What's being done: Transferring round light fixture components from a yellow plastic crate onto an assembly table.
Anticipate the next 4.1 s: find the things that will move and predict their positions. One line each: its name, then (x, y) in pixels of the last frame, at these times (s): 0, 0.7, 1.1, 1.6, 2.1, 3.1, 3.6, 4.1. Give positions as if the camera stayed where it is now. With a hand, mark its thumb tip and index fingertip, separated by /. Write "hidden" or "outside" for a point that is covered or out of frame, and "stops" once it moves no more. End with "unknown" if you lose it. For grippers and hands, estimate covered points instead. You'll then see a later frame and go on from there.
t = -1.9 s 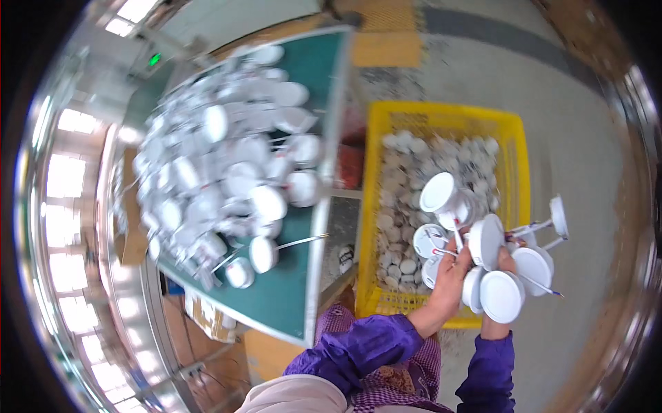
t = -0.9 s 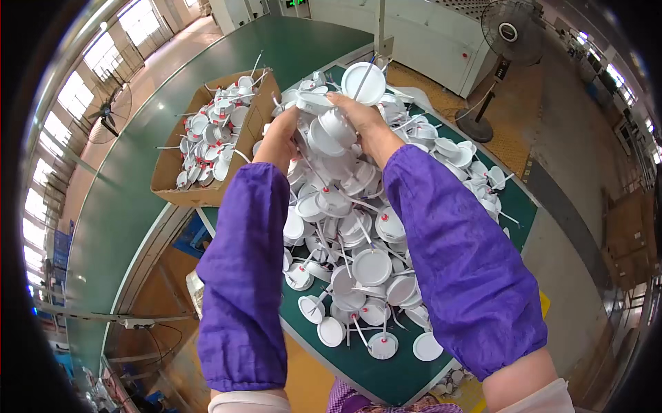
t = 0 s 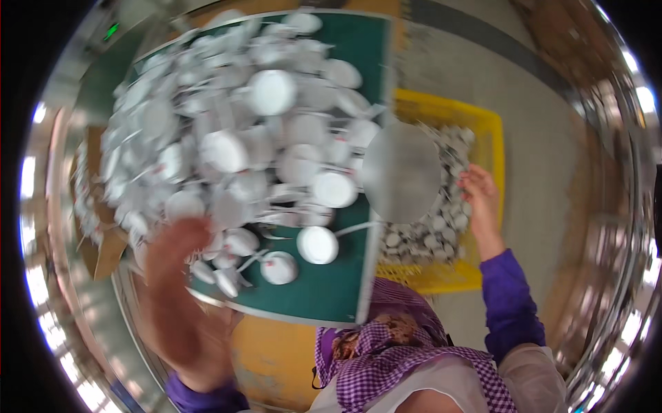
bunch of white round light fixtures: hidden (430, 197) (422, 195) (428, 198) (424, 200) (462, 210) (390, 106) (124, 122)
left hand: (232, 298)/(198, 240) (407, 245)/(394, 222) (415, 193)/(400, 178) (425, 203)/(416, 199) (416, 203)/(409, 198) (455, 230)/(451, 216) (414, 148)/(373, 114) (123, 117)/(119, 114)
right hand: (465, 179)/(467, 166) (451, 247)/(446, 251) (443, 222)/(435, 227) (439, 209)/(428, 209) (435, 205)/(426, 204) (473, 231)/(467, 225) (480, 111)/(435, 101) (135, 89)/(156, 85)

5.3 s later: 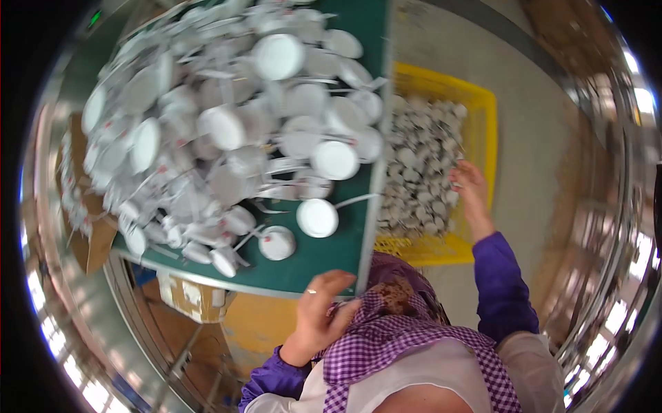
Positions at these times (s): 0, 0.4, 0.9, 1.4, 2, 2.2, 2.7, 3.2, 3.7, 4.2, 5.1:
bunch of white round light fixtures: hidden hidden hidden (400, 202) (400, 203) (403, 203) (389, 202) (398, 203) (423, 211) (495, 168) (152, 81)
left hand: (340, 291)/(339, 274) (414, 272)/(406, 258) (391, 220)/(377, 196) (388, 193)/(378, 188) (395, 191)/(390, 193) (402, 193)/(390, 188) (386, 186)/(378, 192) (391, 192)/(390, 199) (416, 200)/(416, 205) (480, 161)/(471, 171) (103, 114)/(105, 109)
right hand: (459, 172)/(459, 163) (445, 247)/(444, 243) (434, 219)/(438, 221) (425, 197)/(434, 196) (410, 204)/(414, 204) (417, 195)/(412, 197) (393, 206)/(390, 204) (401, 203)/(397, 204) (429, 209)/(425, 206) (505, 171)/(493, 165) (154, 79)/(168, 74)

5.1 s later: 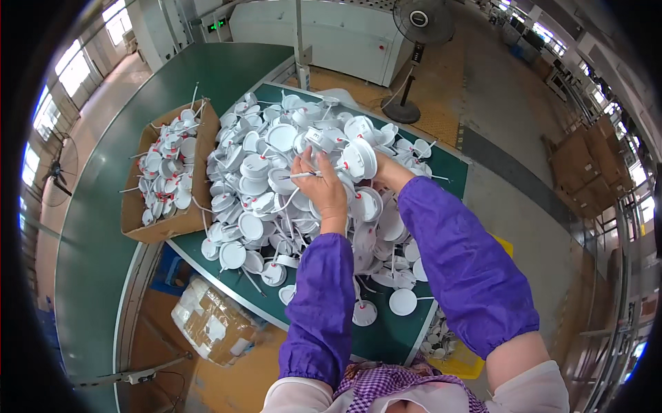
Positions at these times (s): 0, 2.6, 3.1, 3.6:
yellow plastic crate: (455, 320) (493, 345) (522, 337) (520, 317)
left hand: (317, 154)/(307, 149) (446, 383)/(443, 379) (505, 366)/(501, 367) (509, 347)/(504, 348)

